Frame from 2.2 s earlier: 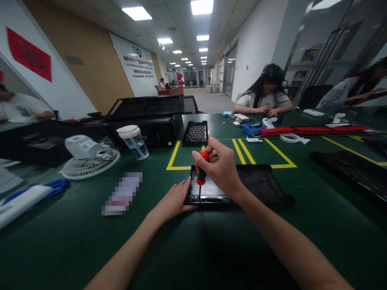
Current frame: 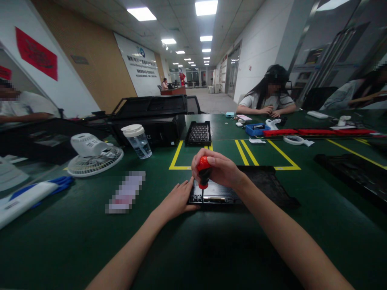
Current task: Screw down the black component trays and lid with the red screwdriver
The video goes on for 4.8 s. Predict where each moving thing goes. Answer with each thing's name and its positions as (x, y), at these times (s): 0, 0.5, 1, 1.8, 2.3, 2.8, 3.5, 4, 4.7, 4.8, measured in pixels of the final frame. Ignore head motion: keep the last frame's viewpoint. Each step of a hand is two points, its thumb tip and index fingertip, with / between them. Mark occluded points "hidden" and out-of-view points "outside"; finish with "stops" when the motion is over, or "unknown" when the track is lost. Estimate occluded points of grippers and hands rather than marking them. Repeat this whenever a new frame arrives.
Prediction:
red and black screwdriver: (204, 175) (203, 175) (202, 175) (203, 172) (204, 172) (206, 172) (211, 171) (208, 169) (225, 184) (221, 188)
right hand: (208, 159)/(200, 164) (207, 159)/(200, 161) (203, 160)/(199, 159) (202, 157)/(203, 156) (200, 158)/(206, 159) (199, 156)/(208, 158) (207, 151)/(217, 157) (206, 145)/(210, 149) (183, 190)/(195, 185) (185, 193)/(192, 189)

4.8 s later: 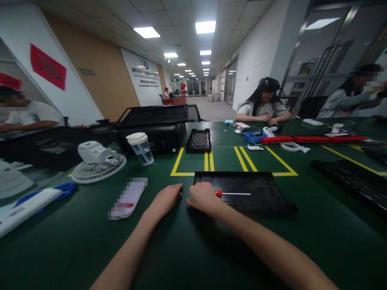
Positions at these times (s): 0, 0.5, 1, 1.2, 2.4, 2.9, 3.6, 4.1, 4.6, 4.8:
red and black screwdriver: (221, 193) (259, 215) (279, 187) (264, 169) hidden hidden (256, 230) (231, 214) (221, 174) (237, 169)
flat black lid: (242, 193) (238, 189) (229, 162) (225, 152) (221, 141) stops
black slotted component tray: (355, 183) (355, 183) (355, 183) (355, 183) (355, 183) (355, 183) (272, 207) (217, 193) (209, 197) (208, 197)
left hand: (180, 193)/(185, 186) (184, 195)/(188, 191) (198, 215)/(201, 204) (198, 214)/(200, 204) (196, 211)/(198, 204) (197, 213)/(199, 206) (197, 212)/(199, 205) (190, 200)/(201, 190) (194, 203)/(196, 197) (190, 202)/(195, 194)
right hand: (187, 198)/(194, 194) (225, 223)/(224, 226) (248, 181)/(248, 182) (240, 165)/(241, 166) unknown

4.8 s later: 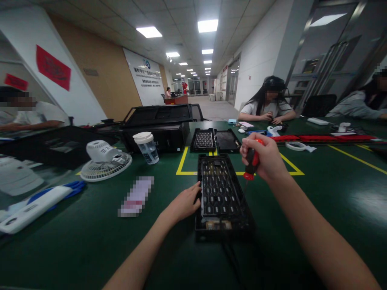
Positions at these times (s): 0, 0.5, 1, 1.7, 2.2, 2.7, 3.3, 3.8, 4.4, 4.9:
red and black screwdriver: (251, 167) (250, 169) (250, 171) (261, 167) (272, 174) (272, 175) (267, 178) (274, 175) (258, 179) (241, 188)
left hand: (200, 200)/(204, 192) (212, 200)/(215, 195) (215, 203)/(218, 200) (221, 201)/(223, 196) (224, 205)/(224, 201) (225, 206)/(224, 202) (224, 203)/(224, 202) (215, 194)/(216, 188) (203, 194)/(203, 183) (200, 192)/(203, 182)
right hand: (243, 141)/(250, 148) (255, 143)/(256, 150) (253, 145)/(255, 153) (277, 138)/(278, 147) (303, 138)/(300, 154) (303, 139)/(302, 157) (298, 147)/(295, 164) (311, 141)/(307, 159) (268, 149)/(269, 162) (242, 162)/(244, 175)

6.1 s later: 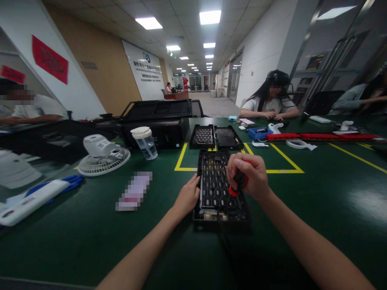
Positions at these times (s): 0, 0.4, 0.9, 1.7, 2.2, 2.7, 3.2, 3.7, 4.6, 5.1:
right hand: (235, 162)/(236, 176) (235, 162)/(236, 177) (233, 163)/(234, 178) (240, 166)/(227, 171) (239, 172)/(221, 171) (239, 173)/(227, 169) (235, 175)/(231, 166) (230, 175)/(233, 165) (225, 172)/(235, 164) (222, 170)/(236, 163)

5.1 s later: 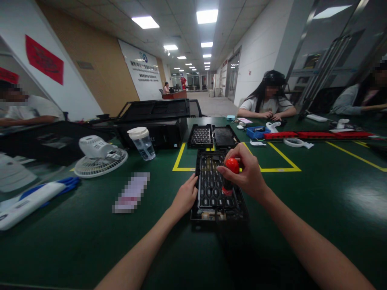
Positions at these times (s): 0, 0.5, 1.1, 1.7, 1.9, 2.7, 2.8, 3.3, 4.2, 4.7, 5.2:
red and black screwdriver: (229, 179) (230, 179) (238, 182) (234, 182) (233, 180) stops
right hand: (218, 170)/(231, 163) (225, 169)/(224, 172) (241, 174)/(242, 181) (237, 167)/(227, 178) (235, 164)/(226, 173) (233, 159)/(226, 166) (233, 158)/(226, 165) (232, 158)/(225, 164) (230, 160)/(228, 164) (228, 160)/(231, 165) (227, 159)/(236, 165)

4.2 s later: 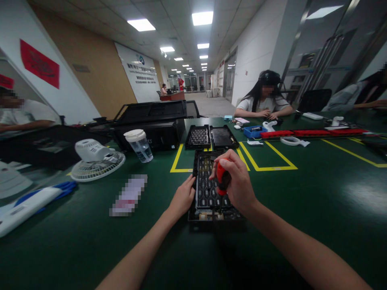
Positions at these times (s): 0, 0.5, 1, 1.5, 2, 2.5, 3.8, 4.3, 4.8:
right hand: (221, 160)/(220, 165) (219, 160)/(223, 165) (219, 159)/(228, 165) (220, 159)/(232, 166) (218, 161)/(233, 166) (216, 167)/(224, 161) (228, 164)/(228, 180) (223, 165)/(222, 179) (222, 159)/(219, 173)

